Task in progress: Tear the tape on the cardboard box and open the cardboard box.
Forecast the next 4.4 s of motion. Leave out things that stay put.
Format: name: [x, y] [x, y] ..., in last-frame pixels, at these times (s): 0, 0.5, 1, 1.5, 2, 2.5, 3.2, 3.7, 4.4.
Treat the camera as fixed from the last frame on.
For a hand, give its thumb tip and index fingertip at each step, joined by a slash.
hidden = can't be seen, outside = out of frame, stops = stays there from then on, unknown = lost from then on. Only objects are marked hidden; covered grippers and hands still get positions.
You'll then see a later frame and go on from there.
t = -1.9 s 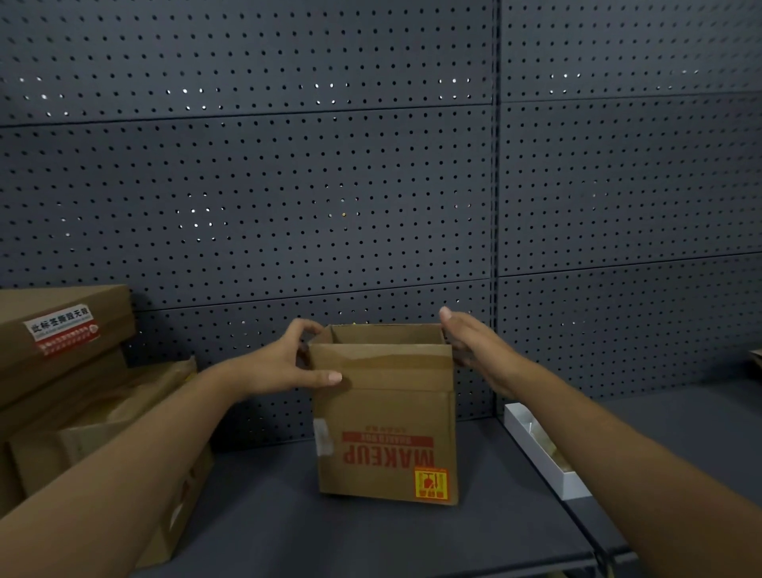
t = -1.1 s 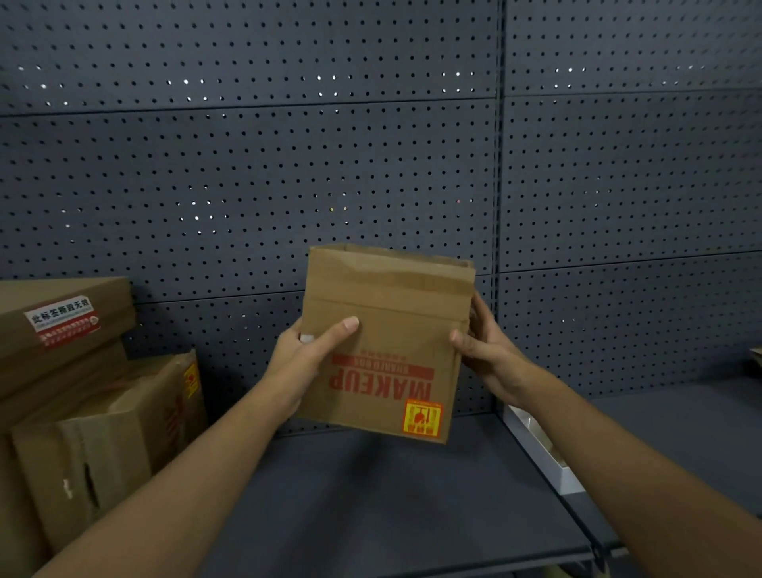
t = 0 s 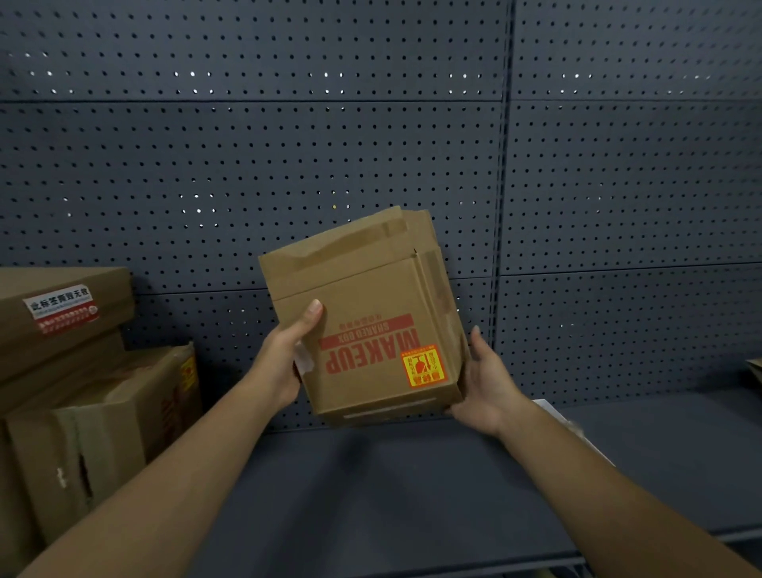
open brown MAKEUP cardboard box: [363, 317] [361, 320] [369, 295] [377, 295] [374, 297] [378, 302] [366, 311] [368, 336] [384, 365]
left hand: [320, 304]/[329, 305] [312, 296]/[320, 296] [321, 284]/[338, 288] [331, 282]/[342, 286] [329, 286]/[340, 292] [322, 294]/[338, 299] [300, 293]/[324, 301] [305, 328]/[313, 333] [306, 328]/[296, 335]
right hand: [477, 329]/[430, 344] [460, 347]/[457, 353] [447, 364]/[408, 363] [435, 367]/[417, 353] [442, 356]/[417, 353] [439, 360]/[418, 354] [439, 357]/[398, 362] [443, 338]/[457, 364] [456, 355]/[470, 345]

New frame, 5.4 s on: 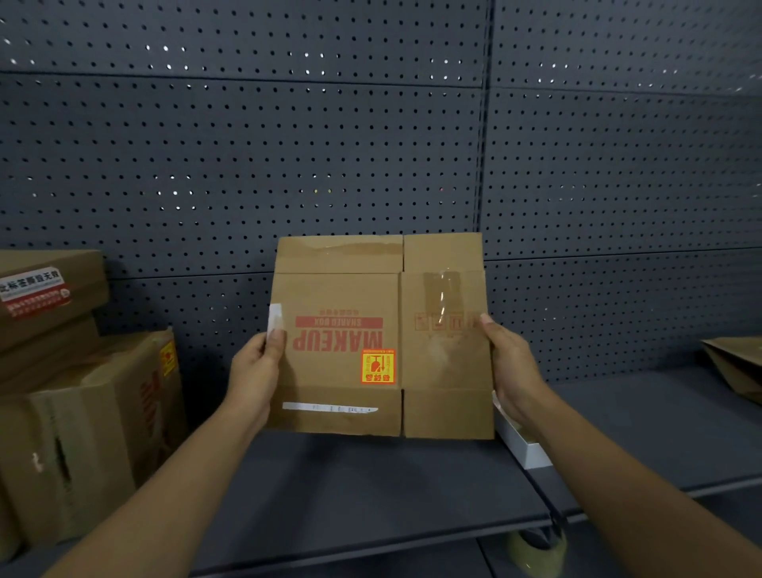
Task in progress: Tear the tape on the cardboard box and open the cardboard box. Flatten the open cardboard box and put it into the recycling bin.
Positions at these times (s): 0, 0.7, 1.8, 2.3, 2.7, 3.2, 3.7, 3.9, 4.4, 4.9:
open brown MAKEUP cardboard box: [382, 337] [450, 367] outside outside outside outside outside outside outside outside
left hand: [277, 329]/[291, 339] [364, 343]/[353, 356] outside outside outside outside outside outside outside outside
right hand: [483, 317]/[460, 324] [548, 345]/[538, 339] outside outside outside outside outside outside outside outside

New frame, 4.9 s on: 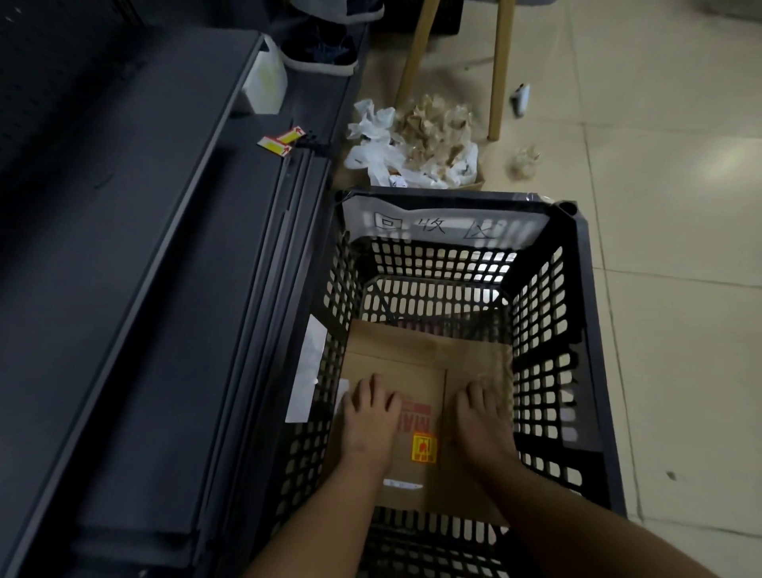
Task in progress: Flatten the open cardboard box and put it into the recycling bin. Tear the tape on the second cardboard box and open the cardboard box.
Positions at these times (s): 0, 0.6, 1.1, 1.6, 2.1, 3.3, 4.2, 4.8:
open brown MAKEUP cardboard box: [423, 420] [404, 497] [404, 497] [404, 497] hidden hidden hidden hidden
left hand: [378, 449]/[394, 382] [372, 427]/[379, 397] [271, 433]/[274, 390] unknown
right hand: [453, 428]/[462, 386] [447, 417]/[446, 399] [385, 379]/[376, 344] unknown

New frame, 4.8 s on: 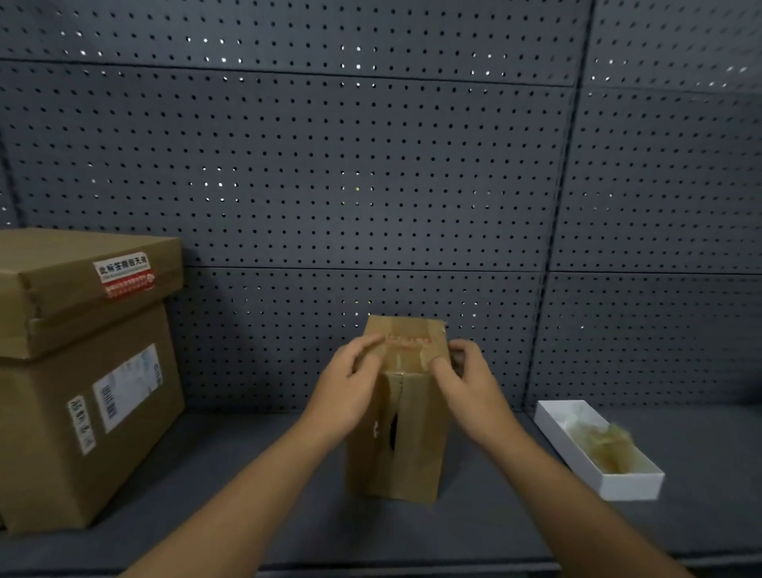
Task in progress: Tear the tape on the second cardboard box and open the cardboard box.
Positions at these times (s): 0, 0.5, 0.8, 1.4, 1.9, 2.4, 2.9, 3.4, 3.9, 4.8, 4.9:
left hand: [378, 346]/[385, 328] [372, 348]/[383, 330] [359, 342]/[384, 334] [396, 332]/[395, 329] [403, 339]/[401, 333] [405, 338]/[406, 334] [392, 332]/[397, 327] stops
right hand: [430, 353]/[437, 342] [428, 337]/[421, 332] [426, 344]/[430, 350] [429, 349]/[433, 350] [420, 355]/[432, 356] [422, 349]/[439, 353] [405, 335]/[404, 334] [411, 340]/[412, 340] [420, 353]/[416, 346] [416, 351]/[412, 354] [418, 352]/[411, 354]

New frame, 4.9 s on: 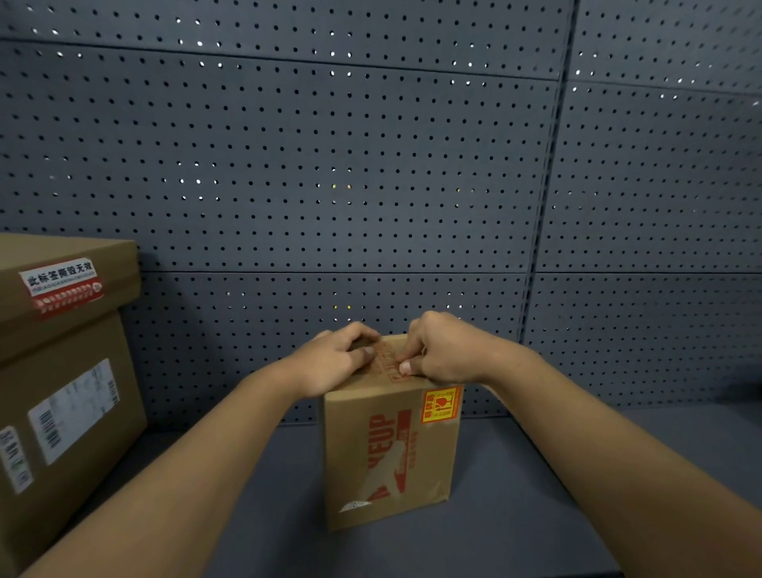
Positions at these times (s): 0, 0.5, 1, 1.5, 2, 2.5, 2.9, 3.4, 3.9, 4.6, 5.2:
right hand: [401, 362]/[394, 365] [405, 357]/[397, 363] [402, 363]/[396, 363] [402, 364]/[405, 365] [399, 359]/[413, 369] [391, 363]/[407, 363] [395, 360]/[406, 365] [391, 335]/[417, 350] [395, 358]/[414, 360] [402, 365]/[428, 351] [419, 341]/[423, 342]

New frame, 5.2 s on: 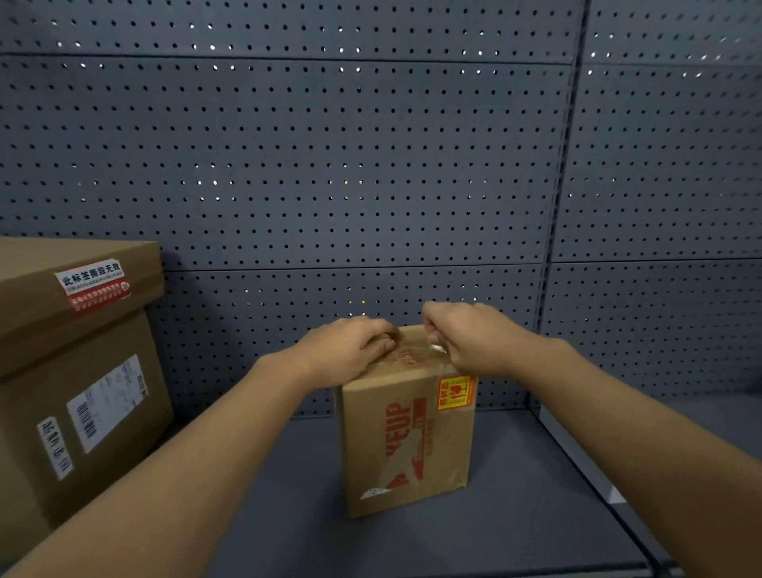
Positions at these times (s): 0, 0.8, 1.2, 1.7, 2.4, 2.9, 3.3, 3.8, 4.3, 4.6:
taped MAKEUP cardboard box with torn print: [405, 422] [402, 424] [388, 422] [390, 425] [377, 427] [375, 428] [375, 425] [371, 432] [410, 415] [423, 411]
left hand: [393, 340]/[400, 337] [412, 343]/[406, 354] [395, 350]/[401, 329] [401, 354]/[407, 329] [393, 349]/[407, 338] [391, 352]/[408, 341] [392, 349]/[407, 337] [464, 369]/[439, 336] [431, 324]/[418, 285] [374, 312]/[380, 302]
right hand: [433, 334]/[437, 335] [436, 327]/[445, 335] [449, 327]/[458, 332] [457, 312]/[457, 349] [430, 341]/[446, 362] [444, 354]/[447, 375] [460, 367]/[448, 376] [434, 360]/[428, 372] [439, 305]/[426, 328] [392, 305]/[394, 327]

